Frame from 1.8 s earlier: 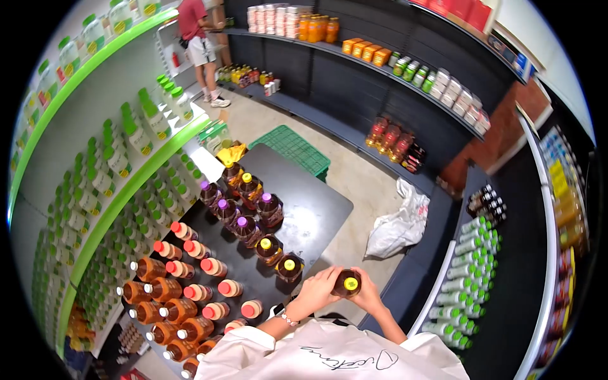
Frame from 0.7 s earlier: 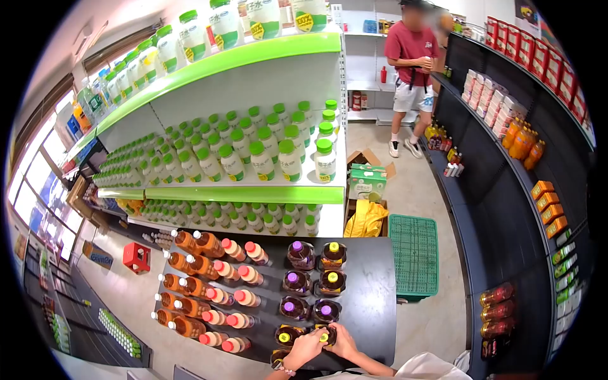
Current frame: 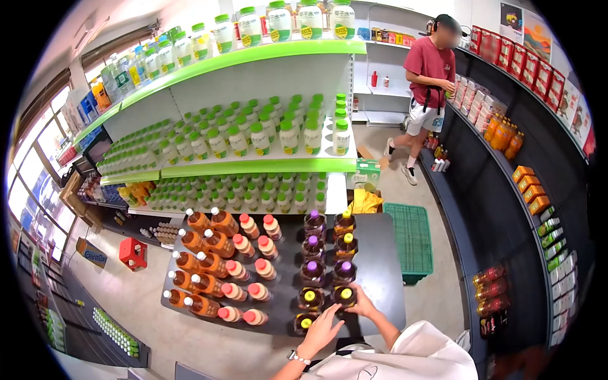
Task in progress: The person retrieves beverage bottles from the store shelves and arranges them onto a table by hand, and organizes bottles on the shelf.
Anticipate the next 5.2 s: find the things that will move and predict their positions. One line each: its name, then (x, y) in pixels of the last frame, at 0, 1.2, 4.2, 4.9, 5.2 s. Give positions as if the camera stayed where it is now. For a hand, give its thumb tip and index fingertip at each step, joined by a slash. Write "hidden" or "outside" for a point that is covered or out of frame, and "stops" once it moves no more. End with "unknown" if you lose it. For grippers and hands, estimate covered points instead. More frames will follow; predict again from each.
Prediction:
left hand: (342, 323)/(337, 305) (172, 375)/(172, 371) (32, 262)/(33, 263) unknown
right hand: (345, 311)/(351, 285) (150, 347)/(151, 346) (57, 285)/(57, 286) (42, 303)/(40, 304) (44, 302)/(39, 304)

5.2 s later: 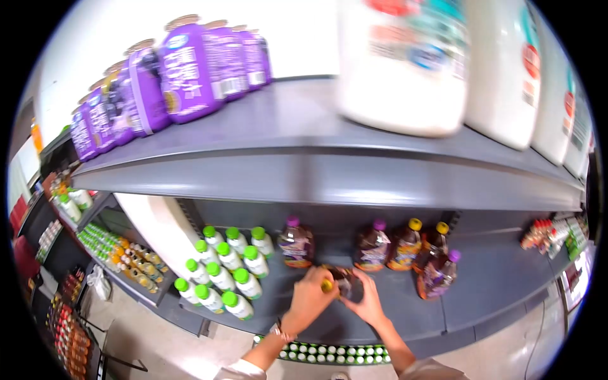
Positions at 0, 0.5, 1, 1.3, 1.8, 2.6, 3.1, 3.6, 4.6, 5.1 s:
yellow-capped dark tea bottle: (337, 283) (208, 375) (106, 359) (96, 344) (72, 303) (53, 278) (52, 268) (48, 255) (44, 271) (46, 281)
left hand: (336, 284)/(329, 279) outside/(224, 368) outside/(122, 356) (124, 361)/(117, 351) (93, 320)/(81, 311) (66, 289)/(60, 286) (63, 278)/(59, 278) (57, 264)/(54, 267) (51, 276)/(48, 275) (53, 285)/(50, 287)
right hand: (341, 303)/(356, 271) outside/(235, 366) outside/(135, 354) (124, 363)/(119, 342) (95, 326)/(92, 309) (66, 292)/(67, 284) (62, 278)/(64, 275) (56, 264)/(57, 262) (54, 279)/(52, 278) (56, 287)/(54, 291)

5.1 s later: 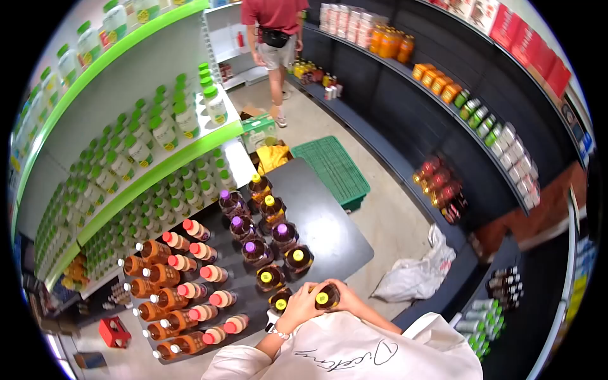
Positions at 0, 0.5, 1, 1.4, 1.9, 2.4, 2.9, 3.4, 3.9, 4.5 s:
yellow-capped dark tea bottle: (327, 297) (321, 281) (320, 281) (319, 282) (320, 280) (325, 281) (322, 284) (311, 307) hidden hidden
left hand: (324, 309)/(326, 284) (319, 295)/(316, 269) (320, 295)/(316, 268) (321, 297)/(316, 269) (328, 276)/(312, 269) (320, 271)/(312, 271) (328, 282)/(300, 284) (289, 357)/(284, 351) outside outside
right hand: (324, 310)/(327, 282) (324, 294)/(317, 271) (323, 293)/(315, 271) (325, 293)/(315, 271) (326, 291)/(314, 270) (329, 291)/(319, 269) (340, 290)/(330, 277) (315, 364)/(308, 358) outside outside

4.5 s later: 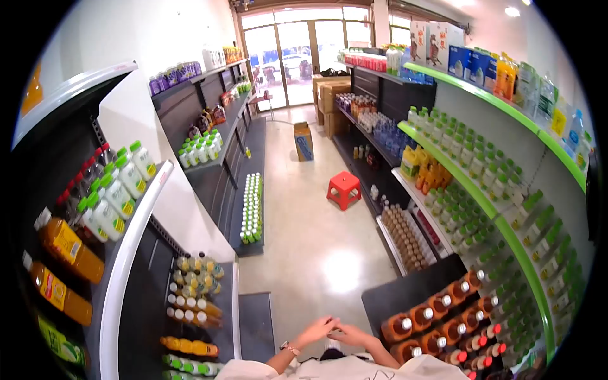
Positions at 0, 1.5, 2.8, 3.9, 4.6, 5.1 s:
purple-capped dark tea bottle: hidden (196, 133) (196, 133) (224, 124) (265, 123) (268, 143)
left hand: (338, 321)/(335, 326) (279, 173)/(279, 176) (233, 120)/(225, 119) (230, 122)/(219, 124) (268, 120)/(264, 121) (267, 135)/(271, 143)
right hand: (327, 338)/(328, 330) (277, 178)/(276, 178) (218, 125)/(215, 124) (228, 123)/(219, 120) (265, 119)/(258, 120) (269, 136)/(261, 145)

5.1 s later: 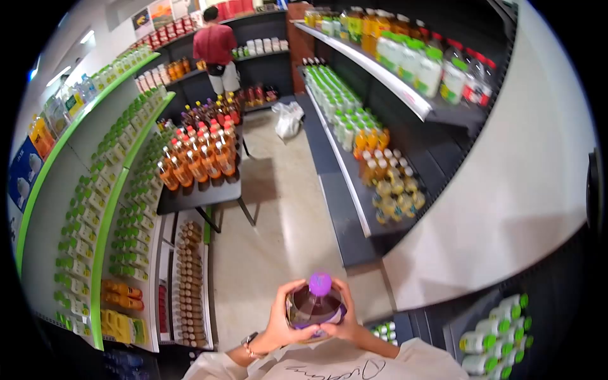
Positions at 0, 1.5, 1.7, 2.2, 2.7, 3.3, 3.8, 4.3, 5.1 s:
purple-capped dark tea bottle: (316, 304) (272, 99) (273, 85) (264, 79) (244, 77) (225, 85) (215, 95) (218, 96) (231, 68)
left hand: (321, 327)/(300, 278) (275, 105)/(271, 96) (276, 92)/(272, 84) (267, 84)/(262, 78) (245, 77)/(241, 72) (232, 84)/(224, 85) (224, 88)/(217, 89) (235, 83)/(230, 85) (275, 102)/(275, 109)
right hand: (315, 326)/(327, 277) (275, 107)/(273, 98) (275, 90)/(272, 82) (269, 84)/(263, 79) (248, 80)/(242, 75) (230, 90)/(224, 86) (220, 98)/(212, 97) (221, 97)/(212, 95) (271, 93)/(271, 94)

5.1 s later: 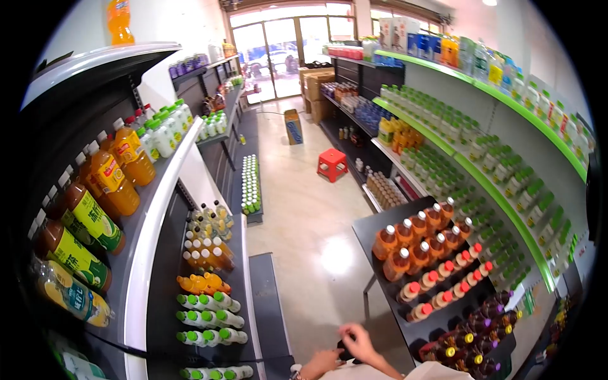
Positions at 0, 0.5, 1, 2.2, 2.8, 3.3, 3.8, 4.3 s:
white bottle with green cap: hidden hidden hidden hidden (204, 105) (200, 116) (197, 121) (199, 115)
left hand: (344, 363)/(342, 352) (318, 288)/(315, 282) (306, 244)/(303, 243) (266, 138)/(260, 138) (226, 109)/(223, 112) (195, 116)/(196, 119) (192, 127)/(195, 127) (195, 125)/(198, 127)
right hand: (346, 337)/(343, 331) (308, 251)/(306, 248) (305, 209)/(301, 209) (274, 127)/(272, 129) (226, 105)/(222, 109) (196, 112)/(196, 121) (190, 123)/(192, 130) (193, 119)/(196, 130)

